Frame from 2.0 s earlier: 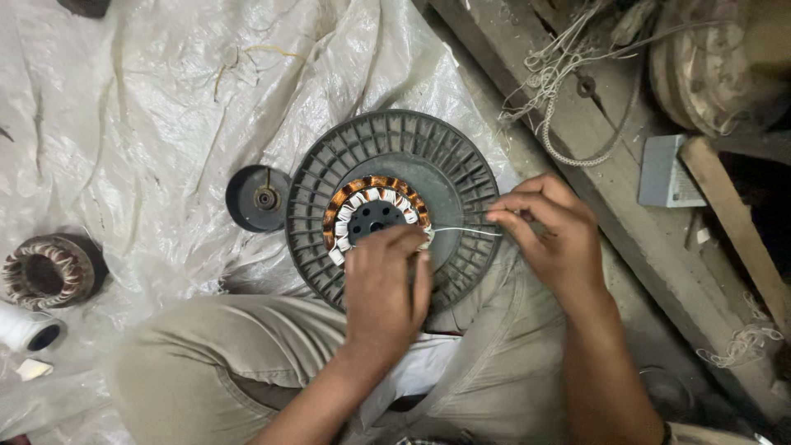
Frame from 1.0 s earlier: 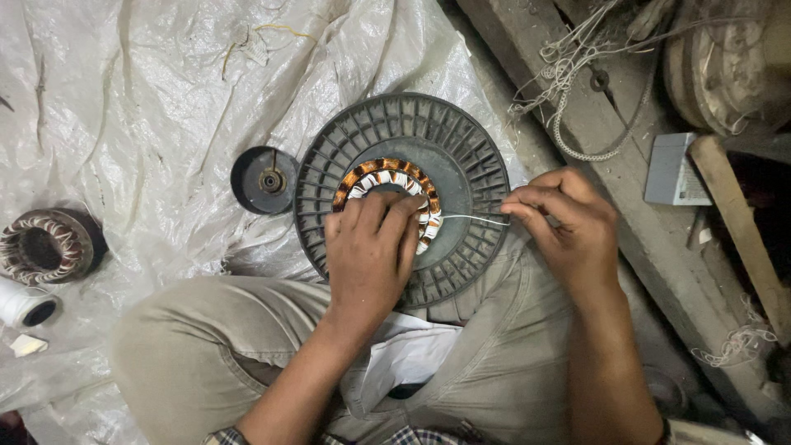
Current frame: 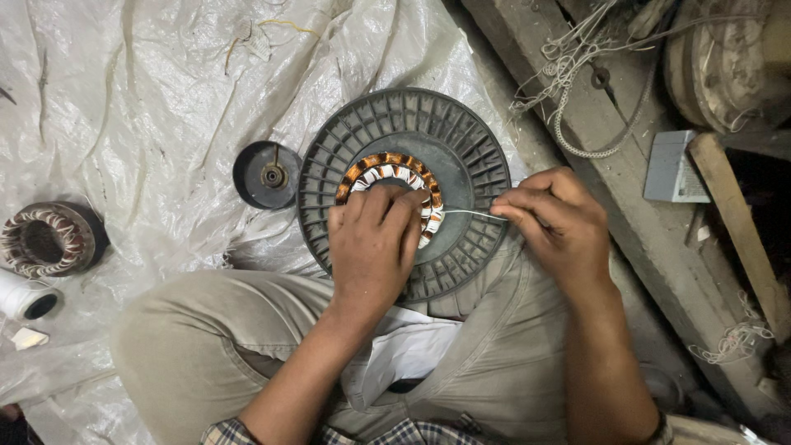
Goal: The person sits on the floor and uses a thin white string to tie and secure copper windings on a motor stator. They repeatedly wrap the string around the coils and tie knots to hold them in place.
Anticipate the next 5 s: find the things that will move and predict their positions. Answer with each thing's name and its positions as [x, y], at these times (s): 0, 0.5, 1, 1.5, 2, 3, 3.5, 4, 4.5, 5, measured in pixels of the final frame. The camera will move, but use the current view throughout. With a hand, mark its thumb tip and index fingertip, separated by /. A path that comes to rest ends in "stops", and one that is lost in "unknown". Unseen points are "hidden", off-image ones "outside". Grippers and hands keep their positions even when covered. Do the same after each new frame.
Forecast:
thin white string: [475, 213] [474, 215] [468, 216] [458, 215] [431, 236] [434, 253] [426, 233] [472, 243] [454, 256] [442, 250]
left hand: [419, 217]/[423, 195] [421, 215]/[426, 194] [420, 218]/[426, 195] [427, 220]/[425, 209] [199, 205]/[214, 198] [332, 211]/[337, 201] [387, 277]/[386, 270] [384, 266]/[393, 256] [386, 254]/[390, 245] [389, 254]/[394, 246]
right hand: [495, 209]/[499, 200] [486, 209]/[487, 193] [485, 213]/[484, 197] [465, 213]/[465, 195] [480, 248]/[454, 203] [447, 256]/[459, 248] [436, 204]/[428, 216] [499, 208]/[487, 216] [445, 260]/[454, 249] [442, 250]/[454, 251]

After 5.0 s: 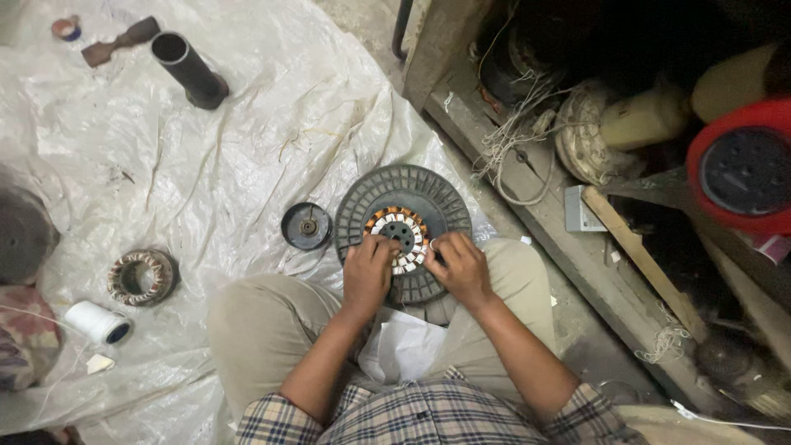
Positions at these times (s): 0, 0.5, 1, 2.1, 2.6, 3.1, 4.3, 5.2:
thin white string: [429, 248] [436, 246] [433, 246] [429, 255] [472, 271] [492, 300] [443, 287] [440, 275]
left hand: [395, 254]/[398, 246] [394, 255]/[398, 247] [395, 254]/[398, 246] [394, 252]/[397, 246] [394, 252]/[391, 242] [360, 242]/[360, 233] [399, 257]/[394, 247] [440, 343]/[428, 323]
right hand: [429, 250]/[436, 247] [434, 253]/[440, 246] [432, 252]/[436, 244] [444, 258]/[436, 257] [511, 295]/[499, 288] [547, 339]/[525, 319] [455, 276]/[448, 240] [445, 272]/[444, 273]

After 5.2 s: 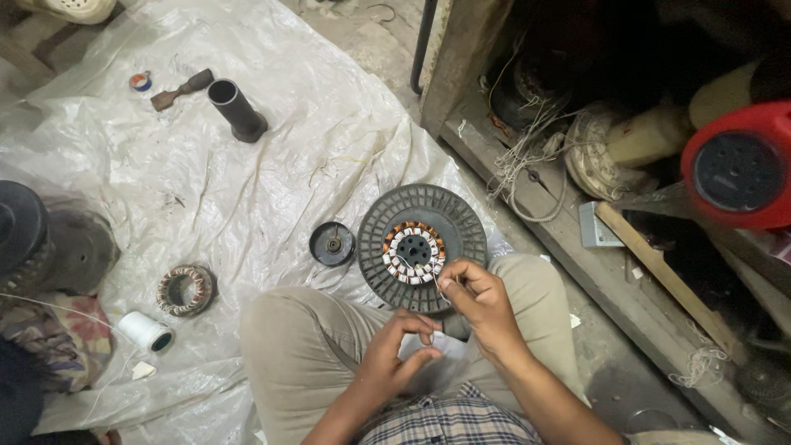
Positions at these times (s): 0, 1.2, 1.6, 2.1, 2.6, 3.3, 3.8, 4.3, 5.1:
left hand: [439, 351]/[427, 332] [415, 311]/[411, 304] [414, 307]/[413, 299] [410, 303]/[410, 298] [396, 289]/[397, 290] [404, 293]/[406, 297] [403, 292]/[405, 295] [408, 296]/[406, 297] [413, 300]/[416, 302]
right hand: [444, 283]/[443, 285] [423, 303]/[422, 293] [422, 301]/[425, 293] [422, 300]/[423, 294] [437, 298]/[432, 272] [429, 293]/[436, 291] [429, 308]/[421, 300] [432, 302]/[439, 288] [439, 309]/[438, 303]

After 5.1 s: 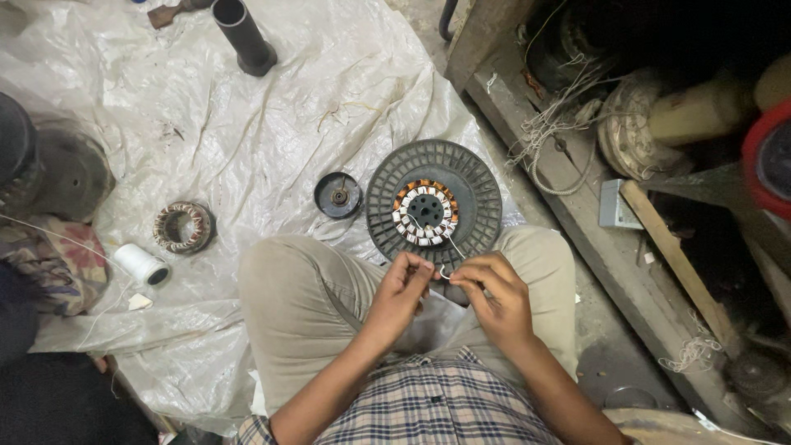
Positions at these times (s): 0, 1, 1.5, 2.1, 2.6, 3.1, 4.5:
left hand: [429, 269]/[430, 270] [433, 269]/[432, 273] [439, 277]/[439, 277] [441, 278]/[438, 276] [436, 286]/[429, 279] [429, 287]/[428, 280] [430, 300]/[427, 296]
right hand: [458, 281]/[458, 274] [455, 280]/[456, 271] [458, 274]/[463, 266] [452, 278]/[462, 255] [445, 288]/[438, 268] [445, 293]/[453, 286] [440, 303]/[436, 289]

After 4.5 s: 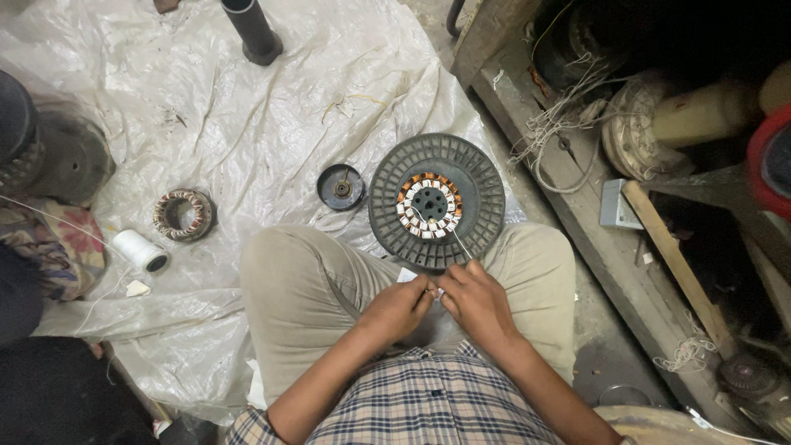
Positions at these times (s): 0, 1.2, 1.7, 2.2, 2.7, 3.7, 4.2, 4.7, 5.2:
thin white string: [462, 251] [462, 267] [465, 264] [462, 267] [471, 256] [466, 254] [442, 231] [442, 220] [436, 220]
left hand: [432, 295]/[429, 291] [432, 292]/[431, 289] [436, 297]/[435, 290] [436, 292]/[440, 289] [437, 296]/[440, 295] [439, 288]/[438, 282] [436, 237]/[430, 236] [439, 227]/[435, 220] [422, 215]/[425, 214]
right hand: [443, 298]/[439, 283] [456, 293]/[450, 277] [452, 292]/[451, 285] [457, 284]/[460, 276] [458, 286]/[459, 279] [460, 278]/[460, 272] [460, 236]/[462, 228] [453, 224]/[452, 215] [438, 229]/[447, 210]

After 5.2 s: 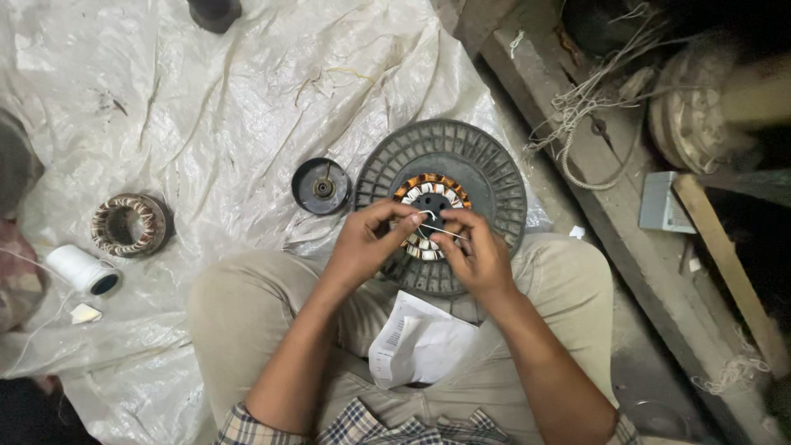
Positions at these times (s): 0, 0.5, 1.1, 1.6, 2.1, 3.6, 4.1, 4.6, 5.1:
left hand: [416, 223]/[419, 219] [414, 223]/[415, 218] [410, 220]/[416, 218] [422, 256]/[426, 242] [420, 244]/[420, 235] [421, 238]/[417, 231] [417, 239]/[421, 230] [422, 238]/[420, 230] [425, 236]/[418, 226]
right hand: [435, 237]/[447, 214] [430, 243]/[433, 235] [432, 244]/[435, 235] [435, 238]/[431, 229] [432, 240]/[432, 231] [431, 235]/[435, 226] [437, 228]/[432, 215] [431, 235]/[435, 221] [431, 238]/[435, 225]

